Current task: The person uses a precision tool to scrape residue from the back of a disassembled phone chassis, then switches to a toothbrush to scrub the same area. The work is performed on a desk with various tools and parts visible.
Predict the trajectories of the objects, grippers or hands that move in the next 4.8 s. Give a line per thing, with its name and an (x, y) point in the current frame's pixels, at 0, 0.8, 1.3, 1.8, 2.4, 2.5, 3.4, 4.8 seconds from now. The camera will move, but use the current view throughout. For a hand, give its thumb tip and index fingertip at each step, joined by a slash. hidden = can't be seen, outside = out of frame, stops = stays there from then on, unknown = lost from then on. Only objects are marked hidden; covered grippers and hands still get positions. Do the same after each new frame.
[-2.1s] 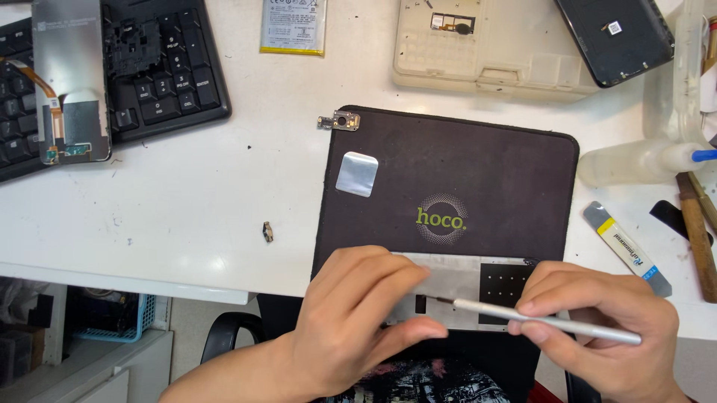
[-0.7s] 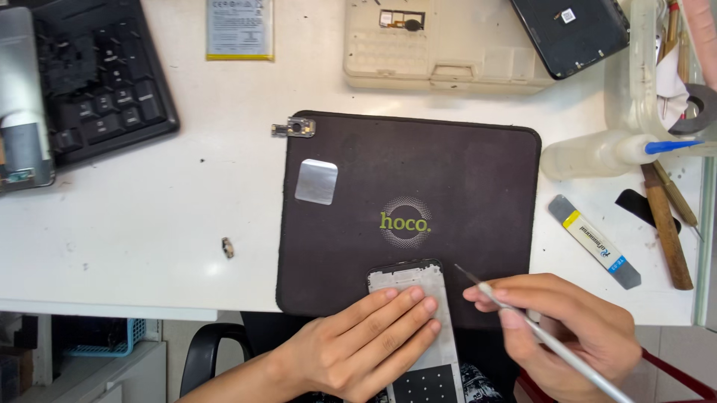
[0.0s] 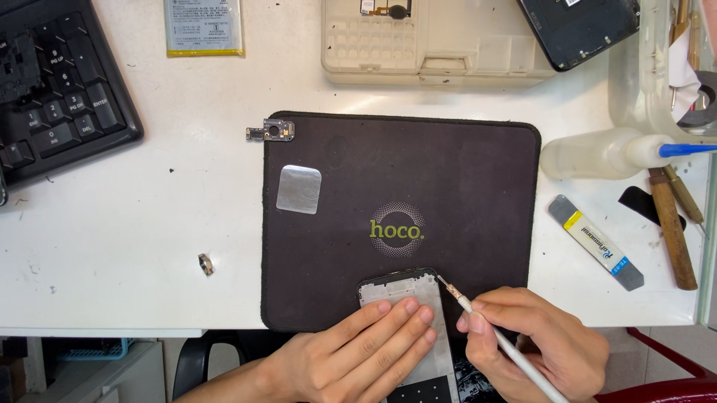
silver precision knife: (511, 350) (510, 349) (510, 350) (510, 351) (509, 351) (512, 355) (512, 354) (525, 348)

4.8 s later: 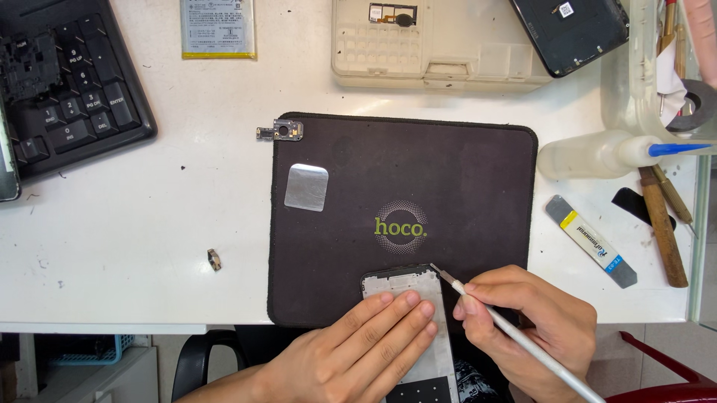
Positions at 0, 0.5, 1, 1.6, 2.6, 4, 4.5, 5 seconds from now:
gray and black phone chassis: (410, 347) (410, 347) (409, 348) (409, 347) (409, 349) (413, 350) outside (207, 353)
silver precision knife: (520, 336) (518, 335) (525, 332) (520, 332) (499, 323) (536, 312) (416, 277) (443, 378)
left hand: (404, 346)/(428, 322) (402, 346)/(427, 322) (401, 346)/(427, 322) (399, 348)/(425, 322) (396, 354)/(424, 320) (400, 350)/(426, 325) outside/(213, 352) (142, 387)/(203, 329)
right hand: (463, 293)/(469, 288) (463, 294)/(466, 284) (468, 296)/(471, 287) (464, 295)/(468, 285) (443, 292)/(446, 274) (482, 285)/(486, 267) (376, 318)/(407, 251) (422, 399)/(422, 385)

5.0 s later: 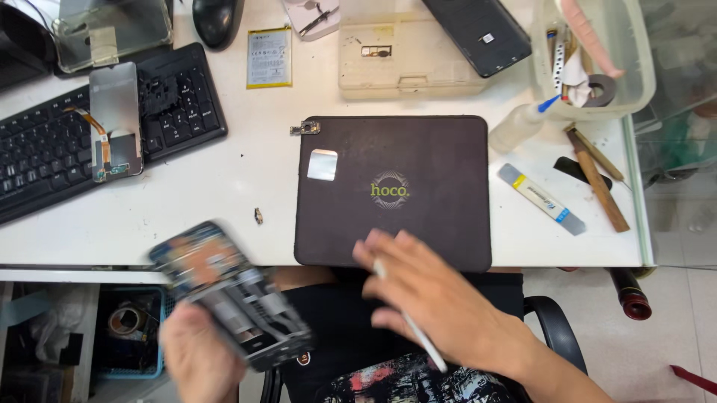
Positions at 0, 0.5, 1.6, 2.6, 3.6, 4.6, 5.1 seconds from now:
gray and black phone chassis: (232, 297) (361, 343) (423, 373) (563, 364) (514, 347) (523, 352) (529, 356)
silver precision knife: (406, 309) (537, 235) (489, 173) stops
white toothbrush: hidden hidden hidden hidden (518, 244) (514, 308) (505, 291)
small metal can: hidden hidden hidden hidden hidden (508, 296) (494, 276)
tangled white cables: hidden hidden hidden (482, 223) (482, 223) (535, 260) (536, 245)
left hand: (189, 306)/(230, 284) (301, 342)/(404, 265) (387, 332)/(458, 329) (544, 326)/(576, 347) (498, 317)/(530, 339) (511, 320)/(538, 340) (515, 325)/(543, 343)
right hand: (388, 316)/(382, 292) (559, 232)/(546, 186) (709, 158)/outside (503, 244)/(509, 230) (494, 225)/(491, 222) (507, 294)/(511, 298) (496, 272)/(502, 278)

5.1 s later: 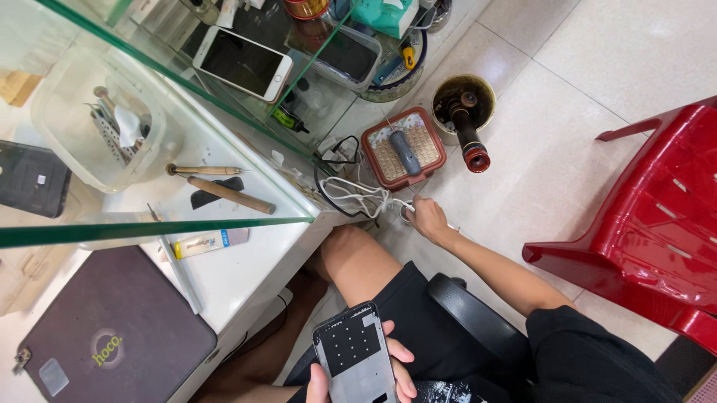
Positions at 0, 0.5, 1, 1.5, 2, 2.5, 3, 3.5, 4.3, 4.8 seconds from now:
gray and black phone chassis: (356, 362) (354, 363) (357, 363) (358, 359) (355, 371) outside outside outside outside outside
white toothbrush: (428, 215) (433, 214) (440, 202) (433, 203) (432, 197) (482, 222) (468, 252) (353, 339) (316, 384) outside
small metal can: (410, 212) (419, 208) (406, 197) stops
tangled white cables: (361, 196) (341, 190) (341, 190) (341, 190) (341, 190) hidden hidden hidden hidden hidden
left hand: (306, 362)/(383, 317) (304, 359)/(378, 316) (306, 347)/(380, 312) (312, 335)/(381, 308) (308, 344)/(378, 313) (265, 377)/(344, 349) outside/(325, 384) outside/(327, 389) outside/(291, 388) outside/(228, 396)
right hand: (405, 210)/(416, 207) (417, 209)/(424, 205) (438, 200)/(439, 189) (426, 202)/(429, 192) (422, 198)/(425, 190) (468, 204)/(456, 200) (465, 264)/(440, 240) (362, 350)/(312, 333) (329, 379)/(283, 360) outside/(287, 392)

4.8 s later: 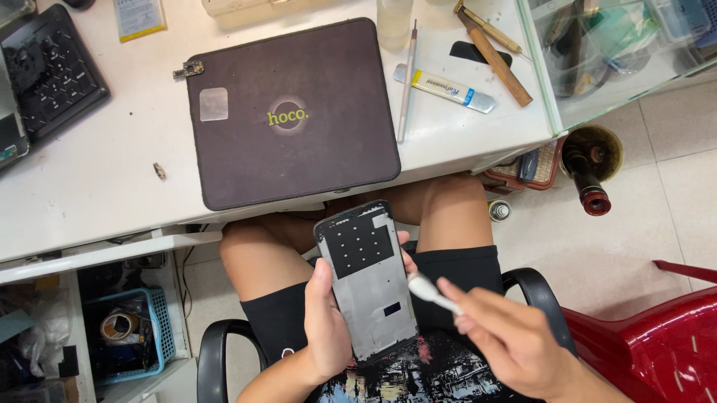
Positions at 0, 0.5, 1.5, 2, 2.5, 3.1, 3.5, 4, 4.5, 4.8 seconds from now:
gray and black phone chassis: (366, 281) (357, 274) (301, 261) (287, 275) (292, 267) (292, 271) (297, 268) (299, 263) (297, 262) (367, 255)
white toothbrush: (468, 316) (443, 295) (440, 335) (439, 331) (433, 334) (443, 296) (449, 295) (463, 343) (441, 333) (515, 309)
left hand: (320, 255)/(398, 237) (300, 249)/(373, 220) (231, 274)/(307, 203) (216, 317)/(270, 222) (213, 297)/(284, 207) (217, 291)/(287, 209) (219, 287)/(288, 207) (217, 279)/(286, 202) (218, 292)/(284, 202) (301, 224)/(393, 222)
right hand: (457, 317)/(444, 274) (438, 299)/(425, 259) (435, 344)/(419, 305) (436, 334)/(419, 298) (437, 322)/(421, 297) (450, 302)/(437, 270) (450, 306)/(434, 269) (458, 337)/(438, 302) (444, 352)/(423, 318) (506, 311)/(488, 279)

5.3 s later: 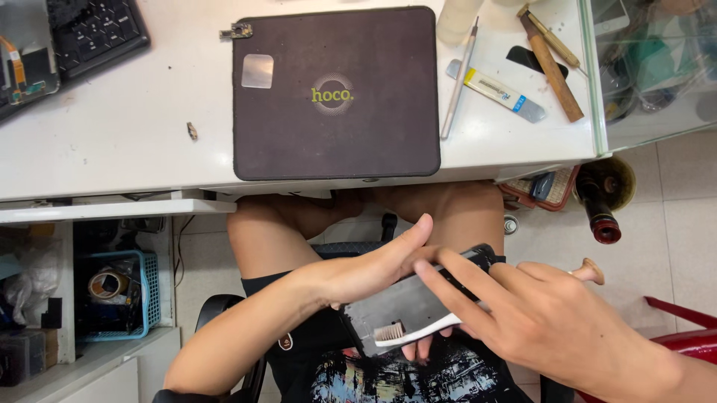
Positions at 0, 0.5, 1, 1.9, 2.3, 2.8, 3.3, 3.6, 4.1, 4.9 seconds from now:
gray and black phone chassis: (412, 305) (421, 263) (421, 311) (409, 303) (395, 292) (386, 278) (357, 258) (352, 253) (348, 248) (346, 246)
white toothbrush: (462, 317) (466, 304) (468, 272) (473, 294) (467, 299) (471, 291) (495, 309) (508, 309) (489, 298) (477, 331)
left hand: (421, 221)/(457, 299) (394, 244)/(402, 242) (404, 260)/(405, 270) (389, 255)/(391, 264) (365, 245)/(370, 252) (343, 240)/(349, 240) (306, 225)/(314, 226) (296, 215)/(304, 217) (287, 219)/(300, 221) (275, 224)/(285, 216)
right hand: (465, 324)/(435, 260) (429, 315)/(473, 237) (466, 284)/(468, 242) (466, 296)/(470, 251) (466, 312)/(467, 265) (474, 307)/(475, 259) (497, 325)/(499, 280) (501, 314)/(507, 272) (489, 313)/(492, 271) (471, 342)/(469, 302)

